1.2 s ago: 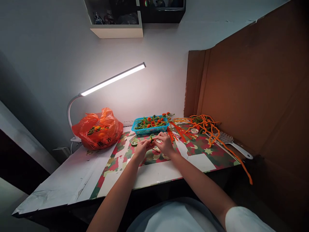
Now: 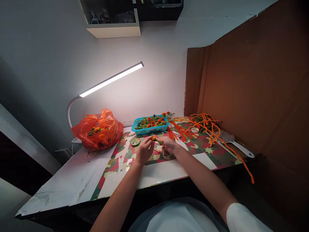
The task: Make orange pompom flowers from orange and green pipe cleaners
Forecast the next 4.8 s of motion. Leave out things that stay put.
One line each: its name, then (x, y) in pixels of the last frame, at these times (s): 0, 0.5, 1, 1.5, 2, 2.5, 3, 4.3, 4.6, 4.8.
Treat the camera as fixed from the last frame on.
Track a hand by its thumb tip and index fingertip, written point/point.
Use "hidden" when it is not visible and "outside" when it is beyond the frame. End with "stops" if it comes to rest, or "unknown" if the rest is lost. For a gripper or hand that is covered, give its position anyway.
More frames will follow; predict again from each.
orange pompom flower with green stem: (155, 139) (153, 139) (153, 140) (154, 140) (155, 142) (155, 143) (158, 146) (155, 143) stops
right hand: (154, 138)/(156, 143) (155, 138)/(156, 141) (156, 139)/(156, 141) (153, 144)/(152, 141) (152, 145)/(153, 144) (156, 141)/(159, 146) (154, 142)/(159, 146) (153, 142)/(157, 143) (154, 140)/(157, 142) (157, 142)/(158, 143)

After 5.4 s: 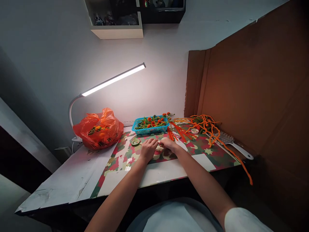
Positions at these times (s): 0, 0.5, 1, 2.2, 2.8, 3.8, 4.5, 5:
orange pompom flower with green stem: (159, 144) (155, 138) (153, 138) (154, 138) (155, 140) (154, 141) stops
left hand: (156, 144)/(158, 144) (151, 138)/(151, 135) (153, 139)/(154, 139) (153, 139)/(152, 137) (156, 141)/(155, 139) (155, 142)/(156, 139) (155, 143)/(154, 143) (152, 139)/(151, 139)

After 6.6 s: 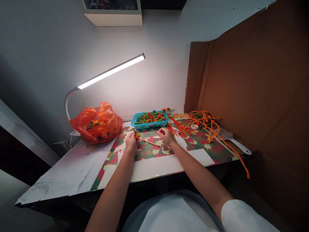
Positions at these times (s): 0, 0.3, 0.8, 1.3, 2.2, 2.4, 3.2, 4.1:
orange pompom flower with green stem: (137, 135) (127, 135) (127, 134) (151, 138) (150, 137) (150, 138) (154, 140) (157, 140)
green floral tape roll: (134, 136) (134, 136) (135, 135) (171, 141) (174, 146) (168, 148) stops
thin green stem wire: (150, 142) (145, 141) (137, 137) (153, 131) stops
left hand: (136, 131)/(137, 132) (126, 134)/(125, 134) (126, 134)/(125, 133) (154, 138)/(153, 139) (151, 137)/(150, 139) (150, 136)/(150, 138) (154, 137)/(155, 139) (157, 139)/(158, 141)
right hand: (157, 134)/(157, 135) (152, 142)/(153, 142) (138, 137)/(139, 137) (175, 139)/(177, 141) (166, 144)/(166, 144) (160, 145)/(163, 144) (155, 140)/(158, 142) (156, 141)/(160, 144)

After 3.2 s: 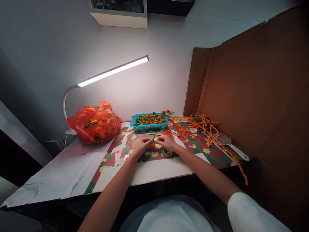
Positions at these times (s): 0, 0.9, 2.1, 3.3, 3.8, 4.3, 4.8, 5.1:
left hand: (154, 139)/(154, 142) (157, 142)/(157, 144) (158, 145)/(157, 144) (156, 145)/(155, 142) (155, 141)/(154, 140) (157, 142)/(154, 143) (155, 142)/(155, 144) (153, 140)/(154, 142)

